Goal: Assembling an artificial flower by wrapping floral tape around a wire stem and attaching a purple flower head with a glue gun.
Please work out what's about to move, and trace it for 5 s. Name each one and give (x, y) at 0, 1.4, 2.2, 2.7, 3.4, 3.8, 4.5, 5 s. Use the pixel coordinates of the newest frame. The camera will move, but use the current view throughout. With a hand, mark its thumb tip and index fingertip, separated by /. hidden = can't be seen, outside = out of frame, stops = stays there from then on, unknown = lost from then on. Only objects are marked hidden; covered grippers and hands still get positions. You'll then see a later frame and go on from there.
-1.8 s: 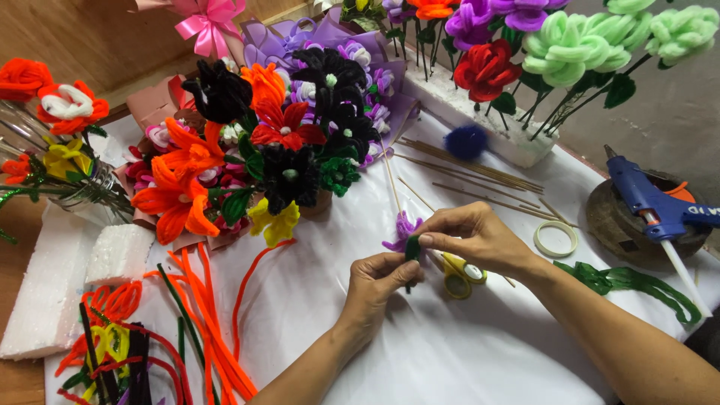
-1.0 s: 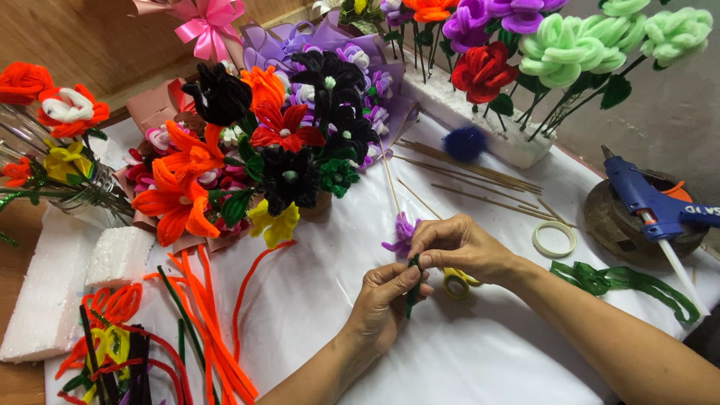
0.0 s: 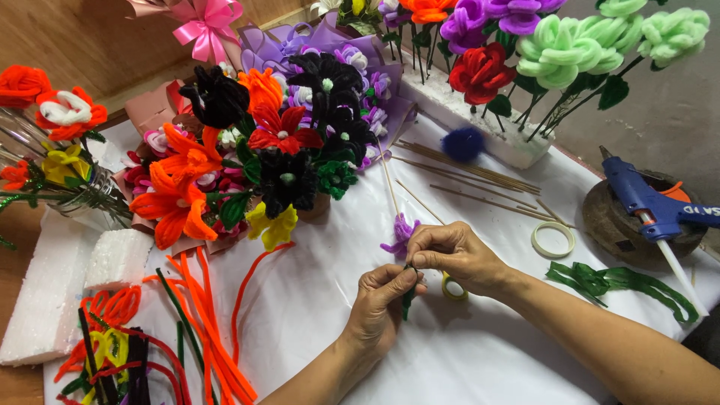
green pipe-cleaner leaf: (409, 288) (406, 283) (407, 252) (416, 255) (413, 258) (415, 264) (418, 269) (411, 261)
left hand: (413, 272)/(415, 280) (410, 270)/(409, 277) (416, 267)/(412, 246) (421, 275)/(416, 268) (420, 276)/(413, 268) (418, 276)/(411, 282) (420, 281)/(414, 278) (422, 283)/(417, 280)
right hand: (413, 260)/(412, 263) (414, 258)/(407, 259) (418, 241)/(410, 236) (419, 240)/(416, 246) (410, 252)/(410, 256) (412, 255)/(418, 263) (408, 246)/(402, 250) (416, 251)/(409, 238)

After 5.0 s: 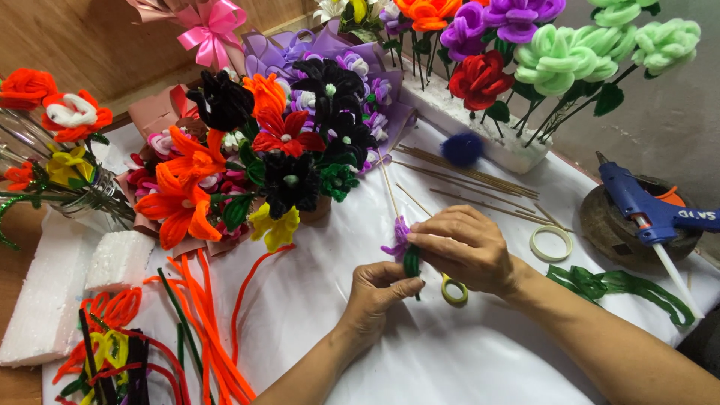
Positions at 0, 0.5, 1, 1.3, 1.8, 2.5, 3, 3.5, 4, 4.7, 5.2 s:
green pipe-cleaner leaf: (412, 261) (414, 272) (398, 250) (396, 256) (393, 239) (396, 246) (400, 244) (404, 245) (406, 243) (402, 249) (415, 259)
left hand: (423, 284)/(417, 281) (428, 294)/(422, 287) (412, 265)/(402, 258) (411, 269)/(402, 260) (392, 253)/(389, 249) (406, 255)/(400, 248) (406, 257)/(404, 246) (408, 260)/(405, 252) (400, 257)/(398, 249) (410, 260)/(409, 257) (423, 279)/(422, 267)
right hand: (417, 251)/(409, 238) (414, 257)/(410, 256) (410, 248)/(402, 244) (401, 264)/(396, 259) (400, 251)/(394, 243) (403, 249)/(399, 247) (397, 251)/(396, 247) (402, 259)/(405, 252) (403, 254)/(405, 251) (408, 250)/(409, 259) (414, 252)/(408, 241)

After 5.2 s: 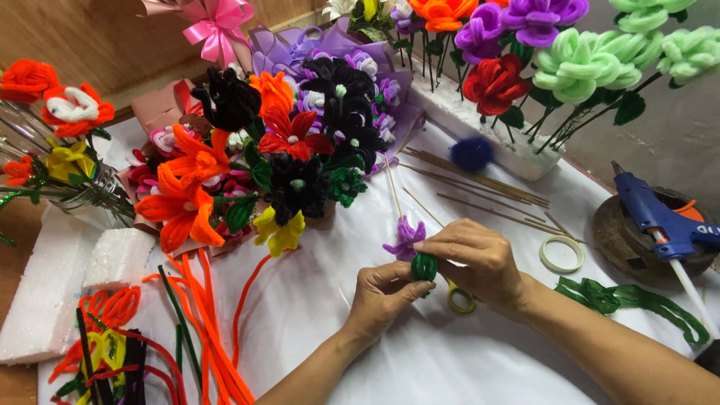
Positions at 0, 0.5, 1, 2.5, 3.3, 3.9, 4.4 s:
green pipe-cleaner leaf: (424, 267) (429, 267) (424, 265) (418, 256) (416, 253) (416, 253) (401, 242)
left hand: (432, 287)/(431, 274) (437, 292)/(435, 283) (432, 290)/(428, 286) (422, 271)/(420, 263) (419, 264)/(415, 267) (419, 265)/(415, 269) (409, 254)/(404, 251)
right hand: (424, 260)/(418, 248) (431, 256)/(424, 248) (422, 255)/(418, 248) (419, 252)/(411, 256) (411, 239)/(409, 241) (410, 238)/(410, 242) (412, 245)/(408, 241)

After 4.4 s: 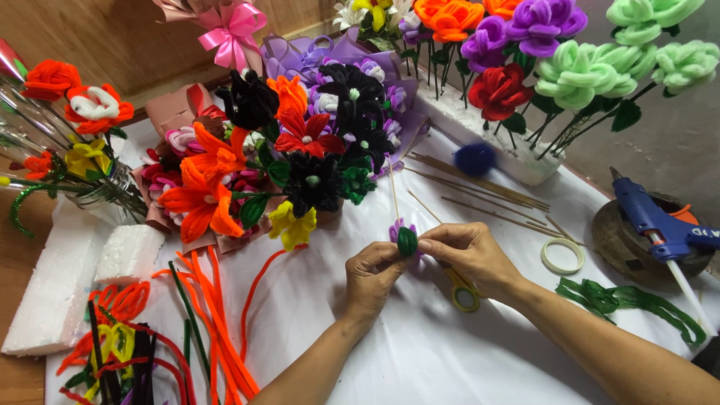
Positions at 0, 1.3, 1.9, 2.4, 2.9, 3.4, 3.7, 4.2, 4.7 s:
green pipe-cleaner leaf: (407, 242) (407, 257) (405, 252) (404, 249) (419, 250) (429, 252) (431, 251) (430, 261) (430, 259)
left hand: (414, 254)/(409, 251) (398, 246)/(401, 256) (403, 252)/(405, 251) (413, 257)/(413, 249) (432, 276)/(425, 256) (432, 273)/(428, 264) (429, 272)/(431, 271) (431, 276)/(426, 264) (428, 272)/(428, 273)
right hand: (418, 245)/(414, 242) (425, 261)/(419, 263) (419, 264)/(414, 261) (418, 266)/(415, 261) (428, 252)/(424, 250) (430, 253)/(424, 262) (423, 266)/(416, 266) (429, 244)/(418, 258) (431, 251)/(429, 260)

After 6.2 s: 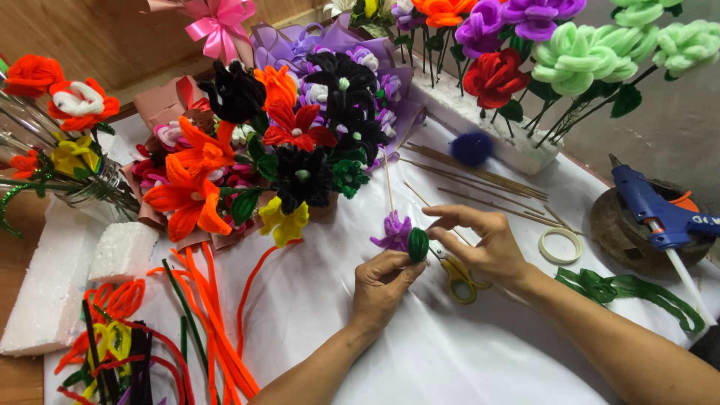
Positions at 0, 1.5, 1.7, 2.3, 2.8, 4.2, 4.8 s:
green pipe-cleaner leaf: (417, 244) hidden (439, 241) stops
purple pipe-cleaner flower on a stick: (395, 233) (401, 242) (400, 271) (412, 291) (396, 230) (416, 171) (425, 176)
blue hot glue gun: (651, 208) (651, 208) (651, 208) (651, 208) (642, 212) (549, 267) (522, 268)
left hand: (423, 265)/(424, 257) (380, 252)/(373, 218) (372, 257)/(388, 225) (413, 280)/(405, 264) (374, 281)/(392, 261) (407, 205)/(402, 194) (418, 212)/(408, 203)
right hand: (432, 234)/(424, 212) (403, 251)/(401, 233) (403, 276)/(404, 260) (571, 275)/(568, 249) (677, 247)/(655, 199) (520, 268)/(516, 250) (511, 269)/(509, 248)

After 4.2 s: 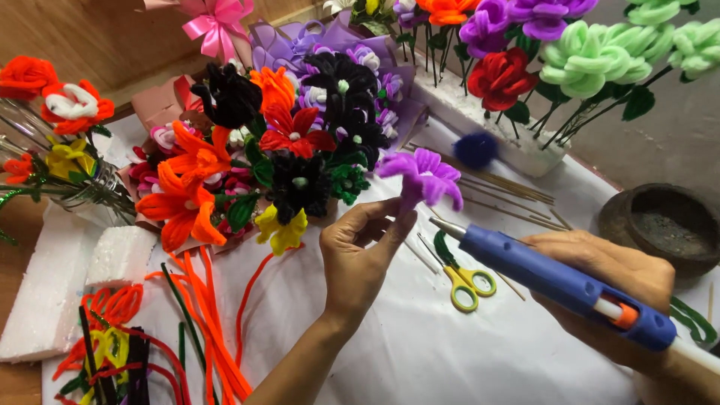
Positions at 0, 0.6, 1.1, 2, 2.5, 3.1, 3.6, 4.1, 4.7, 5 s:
purple pipe-cleaner flower on a stick: (421, 180) (431, 187) stops
blue hot glue gun: (562, 285) (533, 283) stops
left hand: (411, 215)/(406, 203) (423, 223)/(413, 213) (424, 224)/(411, 215) (427, 227)/(416, 221) (426, 227)/(416, 220) (425, 227)/(416, 227) (426, 229)/(418, 228) (427, 231)/(419, 229) (425, 230)/(421, 228) (422, 228)/(421, 227)
right hand: (531, 285)/(527, 264) (521, 283)/(518, 260) (522, 280)/(521, 262) stops

